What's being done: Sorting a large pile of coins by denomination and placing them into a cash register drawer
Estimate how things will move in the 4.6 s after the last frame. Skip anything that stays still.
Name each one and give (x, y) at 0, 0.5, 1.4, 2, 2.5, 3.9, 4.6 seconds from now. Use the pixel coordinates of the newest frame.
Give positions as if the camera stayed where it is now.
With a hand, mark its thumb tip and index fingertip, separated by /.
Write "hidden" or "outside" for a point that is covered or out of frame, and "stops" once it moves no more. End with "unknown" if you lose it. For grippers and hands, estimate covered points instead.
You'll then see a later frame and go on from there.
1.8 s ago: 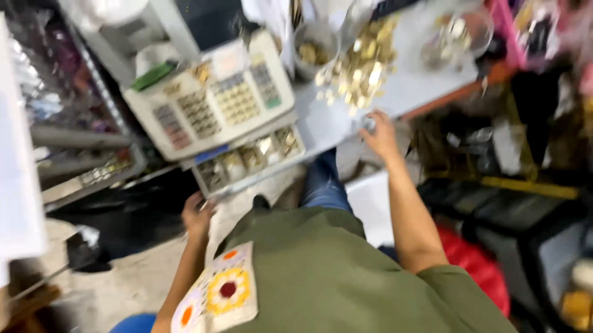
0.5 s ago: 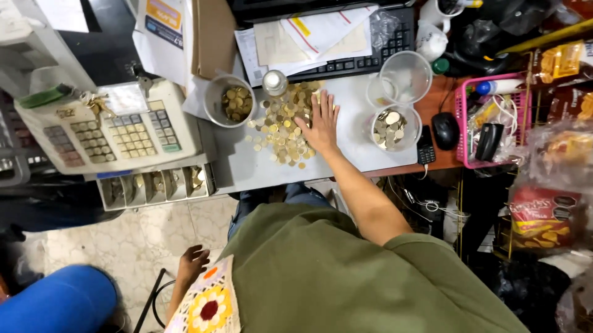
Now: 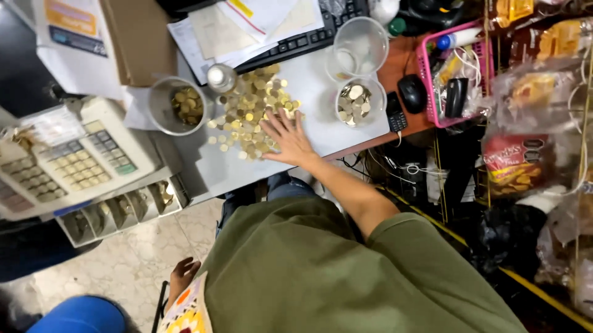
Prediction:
left hand: (199, 261)/(193, 256) (194, 252)/(187, 248) (206, 240)/(198, 237) (250, 190)/(256, 188) (263, 181)/(270, 180) (262, 181)/(266, 186) (257, 176)/(258, 173)
right hand: (259, 157)/(258, 118) (253, 138)/(259, 106) (245, 189)/(234, 159) (270, 179)/(261, 160) (267, 164)/(262, 148) (267, 171)/(261, 144) (248, 174)/(242, 149)

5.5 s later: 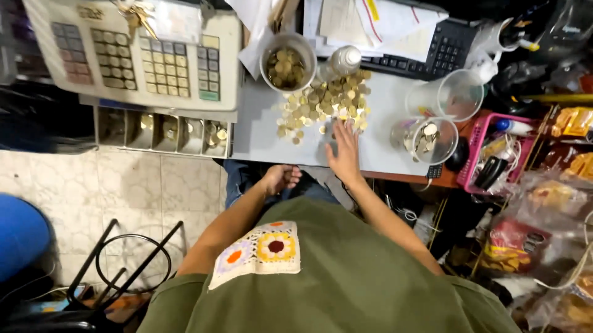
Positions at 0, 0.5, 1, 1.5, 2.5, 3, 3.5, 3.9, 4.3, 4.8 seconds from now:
cash register drawer: (163, 132) (163, 132) (163, 132) (163, 132) (163, 132) (163, 132) (163, 132) (163, 132) (163, 137) (148, 143)
handful of coins: (287, 178) (290, 178) (290, 176) (288, 177) (272, 175) (274, 175) (274, 176) (257, 183) (179, 201) (124, 194)
left hand: (293, 167)/(300, 170) (295, 167)/(302, 169) (295, 167)/(302, 170) (292, 166)/(299, 169) (275, 165)/(281, 167) (275, 165)/(283, 167) (278, 165)/(284, 167) (260, 166)/(265, 177) (176, 183)/(183, 192) (120, 175)/(129, 184)
right hand: (325, 146)/(331, 125) (298, 162)/(298, 140) (300, 164)/(300, 142) (308, 158)/(307, 136) (276, 174)/(273, 153) (277, 159)/(277, 131) (276, 178)/(271, 158) (248, 174)/(240, 159) (222, 174)/(216, 163) (175, 167)/(174, 156)

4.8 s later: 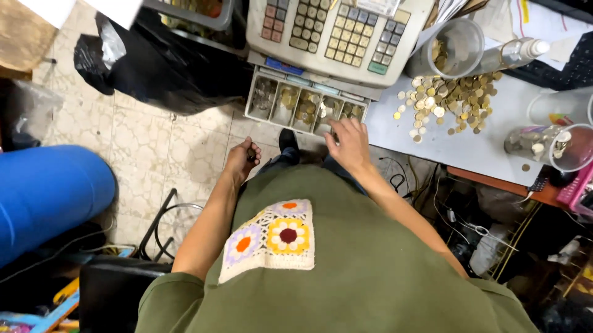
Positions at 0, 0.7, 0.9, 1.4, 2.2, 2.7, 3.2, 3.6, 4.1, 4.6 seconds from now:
handful of coins: (250, 155) hidden hidden hidden hidden hidden hidden hidden (252, 134) (258, 128)
single silver coin: hidden hidden hidden hidden hidden (336, 129) (342, 126) (344, 126) stops
left hand: (250, 137)/(257, 147) (233, 129)/(237, 140) (231, 130)/(235, 141) (230, 146)/(234, 156) (283, 134)/(281, 111) (284, 133)/(281, 106) (283, 135)/(282, 112) (277, 139)/(274, 119) (243, 118)/(261, 120) (255, 114)/(267, 117)
right hand: (326, 134)/(328, 123) (304, 100)/(303, 90) (305, 99)/(303, 88) (311, 103)/(308, 94) (347, 128)/(345, 122) (347, 122)/(336, 114) (344, 127)/(343, 112) (283, 138)/(282, 114) (286, 131)/(279, 125) (338, 120)/(339, 106)

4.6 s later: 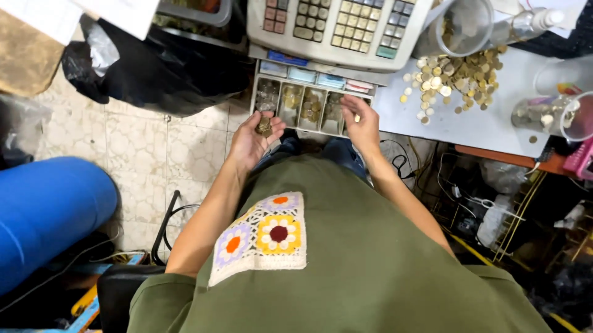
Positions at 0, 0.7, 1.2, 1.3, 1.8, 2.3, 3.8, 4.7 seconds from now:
left hand: (260, 112)/(272, 114) (359, 119)/(371, 106) (394, 127)/(400, 121) (404, 133)/(409, 128) (389, 143)/(387, 143) (386, 138)/(385, 138) (382, 139)/(386, 142) (380, 138)/(385, 141)
right hand: (345, 111)/(346, 97) (418, 146)/(420, 141) (434, 133)/(434, 120) (426, 133)/(429, 115) (430, 136)/(437, 113) (415, 158)/(408, 147) (416, 151)/(410, 135) (413, 150)/(408, 136)

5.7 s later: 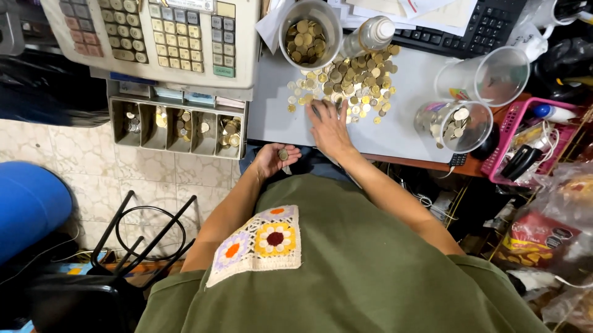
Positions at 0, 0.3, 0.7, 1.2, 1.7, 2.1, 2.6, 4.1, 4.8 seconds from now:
right hand: (312, 130)/(307, 106) (304, 146)/(295, 129) (304, 132)/(301, 105) (294, 137)/(296, 108) (298, 147)/(296, 120) (298, 125)/(300, 97) (309, 117)/(312, 96) (301, 138)/(298, 115) (296, 132)/(295, 105)

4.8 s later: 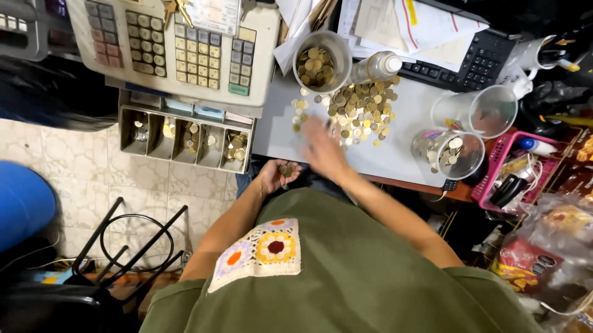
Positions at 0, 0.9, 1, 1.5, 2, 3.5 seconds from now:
left hand: (288, 161)/(297, 163) (287, 160)/(297, 163) (288, 161)/(297, 163) (287, 161)/(296, 163) (283, 159)/(292, 162) (230, 157)/(242, 130)
right hand: (299, 150)/(300, 125) (301, 152)/(298, 131) (295, 169)/(290, 151) (295, 143)/(293, 125) (287, 127)/(289, 102) (335, 153)/(332, 143)

